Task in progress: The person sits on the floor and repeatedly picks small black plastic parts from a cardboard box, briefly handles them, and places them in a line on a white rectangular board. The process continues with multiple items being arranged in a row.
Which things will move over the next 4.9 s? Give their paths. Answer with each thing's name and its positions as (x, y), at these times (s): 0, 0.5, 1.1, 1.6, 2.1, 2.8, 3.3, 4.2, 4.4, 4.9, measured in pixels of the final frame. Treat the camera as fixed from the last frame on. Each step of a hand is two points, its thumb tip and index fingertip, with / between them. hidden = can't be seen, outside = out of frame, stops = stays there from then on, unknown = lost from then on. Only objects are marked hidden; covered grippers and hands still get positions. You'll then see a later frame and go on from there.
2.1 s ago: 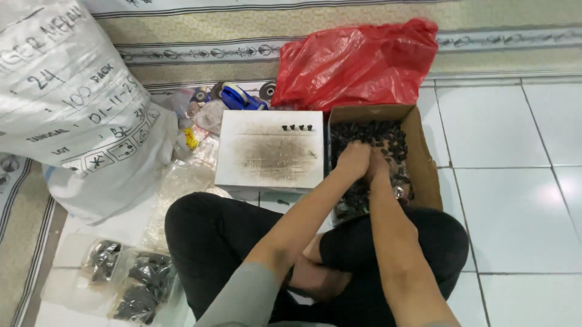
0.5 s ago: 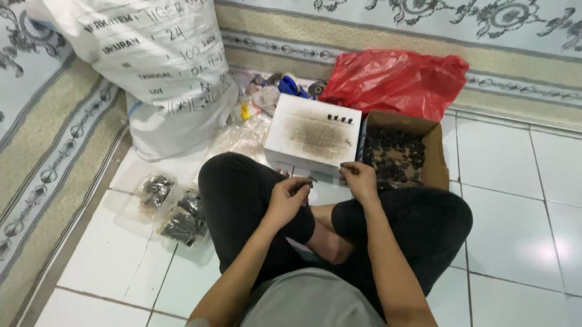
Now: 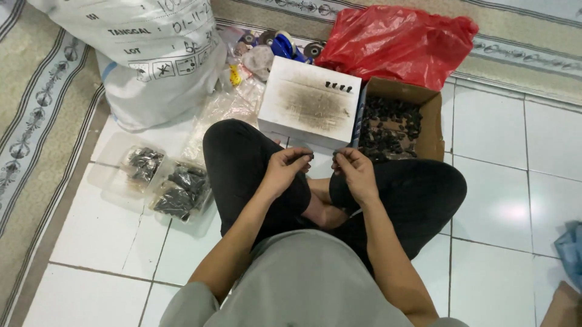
small black plastic clip: (311, 155) (326, 142) (328, 128) (330, 101) (321, 78) stops
left hand: (308, 158)/(311, 152) (321, 139)/(323, 132) (325, 128)/(328, 121) (329, 99)/(332, 92) (310, 90)/(310, 73) (314, 93)/(313, 77) (316, 90)/(313, 73) (369, 132)/(368, 137) stops
right hand: (339, 156)/(337, 154) (333, 141)/(331, 140) (332, 127)/(331, 128) (333, 101)/(334, 97) (321, 78)/(321, 76) (319, 82)/(320, 78) (322, 78)/(325, 68) (378, 141)/(375, 141) (378, 140)/(376, 141) (378, 136)/(373, 140)

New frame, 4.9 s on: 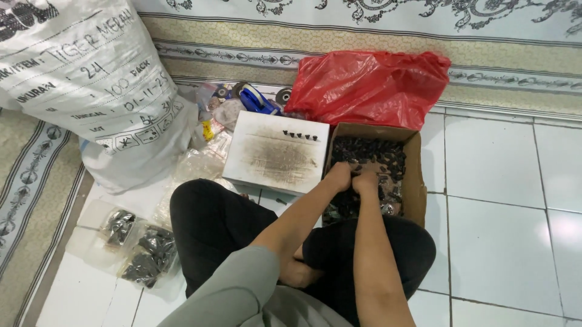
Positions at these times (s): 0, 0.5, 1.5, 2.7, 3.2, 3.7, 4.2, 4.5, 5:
left hand: (345, 176)/(347, 179) (343, 178)/(343, 176) (341, 185)/(345, 180) (340, 184)/(345, 179) (340, 186)/(345, 179) (344, 172)/(349, 166) (345, 166)/(347, 165) (346, 167)/(348, 163) (295, 174)/(298, 168)
right hand: (360, 181)/(356, 185) (364, 179)/(360, 183) (361, 174)/(359, 177) (366, 173)/(368, 177) (360, 172)/(358, 177) (359, 170)/(355, 170) (353, 171)/(355, 169) (359, 162)/(361, 162) (330, 172)/(325, 172)

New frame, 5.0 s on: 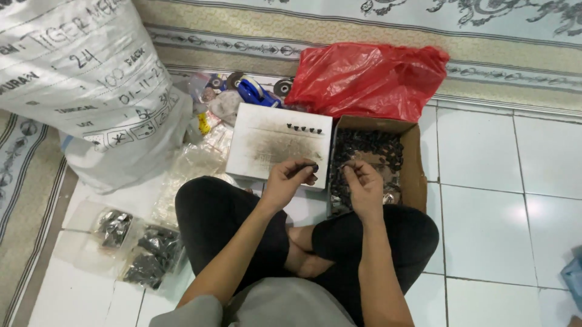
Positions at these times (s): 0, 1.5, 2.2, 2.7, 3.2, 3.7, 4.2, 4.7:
small black plastic clip: (315, 167) (280, 194) (279, 122) (277, 122) (274, 134) (274, 129) (279, 126) (278, 116)
left hand: (312, 169)/(314, 162) (275, 197)/(278, 188) (266, 142)/(264, 123) (267, 137)/(268, 122) (274, 136)/(269, 123) (267, 130)/(272, 126) (271, 128)/(274, 126) (267, 127)/(266, 117)
right hand: (348, 165)/(342, 166) (277, 201)/(278, 195) (280, 124)/(281, 121) (281, 126)/(281, 121) (307, 132)/(308, 126) (275, 132)/(275, 125) (277, 126)/(276, 119) (279, 116)/(278, 111)

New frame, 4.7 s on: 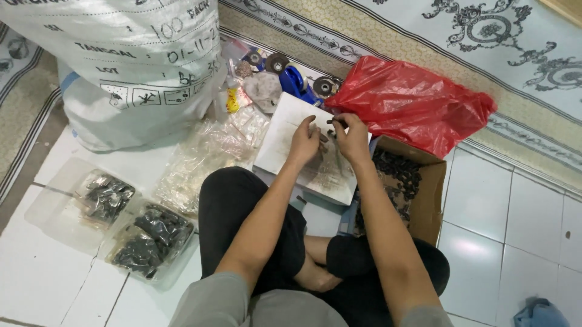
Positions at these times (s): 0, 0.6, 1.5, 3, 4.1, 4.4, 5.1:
small black plastic clip: hidden hidden hidden hidden hidden (382, 179) (336, 187)
left hand: (321, 131)/(319, 120) (317, 136)/(317, 124) (336, 143)/(334, 132) (387, 198)/(384, 184) (386, 189)/(381, 188) (401, 189)/(398, 181) (346, 199)/(348, 190)
right hand: (334, 122)/(333, 117) (325, 128)/(326, 126) (405, 170)/(409, 167) (380, 200)/(377, 197) (383, 193)/(382, 196) (388, 190)/(388, 192) (366, 199)/(363, 200)

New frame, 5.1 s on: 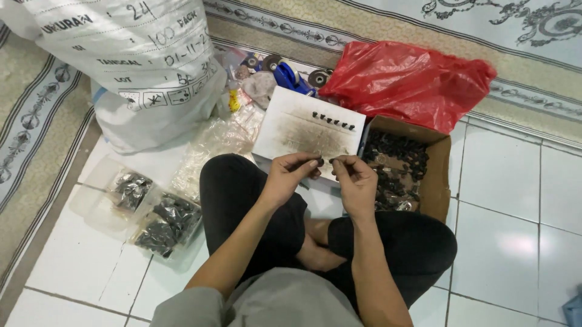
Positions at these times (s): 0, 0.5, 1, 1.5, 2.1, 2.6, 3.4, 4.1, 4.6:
small black plastic clip: (320, 162) (321, 161) (312, 140) (310, 108) stops
left hand: (318, 163)/(320, 155) (315, 163)/(317, 155) (307, 139)/(309, 133) (293, 121)/(289, 101) (293, 123)/(297, 106) (323, 127)/(322, 122) (373, 169)/(371, 171) (373, 164)/(373, 162) (380, 158)/(385, 156)
right hand: (335, 160)/(333, 162) (323, 159)/(322, 162) (308, 142)/(310, 138) (309, 107)/(308, 104) (308, 113)/(309, 106) (377, 122)/(381, 119) (386, 174)/(382, 174) (387, 164)/(383, 168) (380, 160)/(377, 161)

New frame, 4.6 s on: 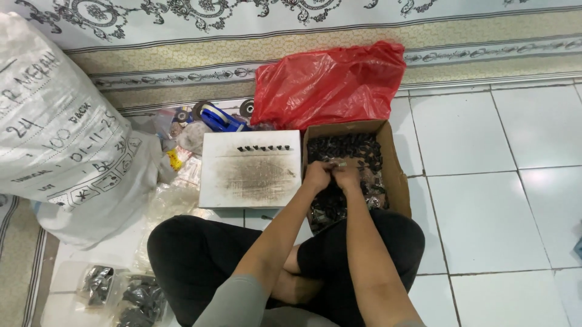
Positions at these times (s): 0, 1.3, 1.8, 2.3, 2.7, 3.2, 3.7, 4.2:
small black plastic clip: hidden hidden hidden (270, 199) (239, 227) (241, 230) (229, 211) (210, 158)
left hand: (329, 171)/(335, 167) (328, 165)/(333, 162) (328, 177)/(330, 181) (270, 200)/(273, 193) (240, 227)/(244, 217) (243, 227)/(246, 219) (237, 208)/(239, 200) (207, 168)/(206, 154)
right hand: (335, 170)/(335, 170) (335, 169)/(339, 174) (328, 171)/(341, 174) (313, 188)/(313, 190) (260, 216)/(260, 214) (248, 226)/(250, 226) (233, 211)/(234, 212) (222, 153)/(221, 148)

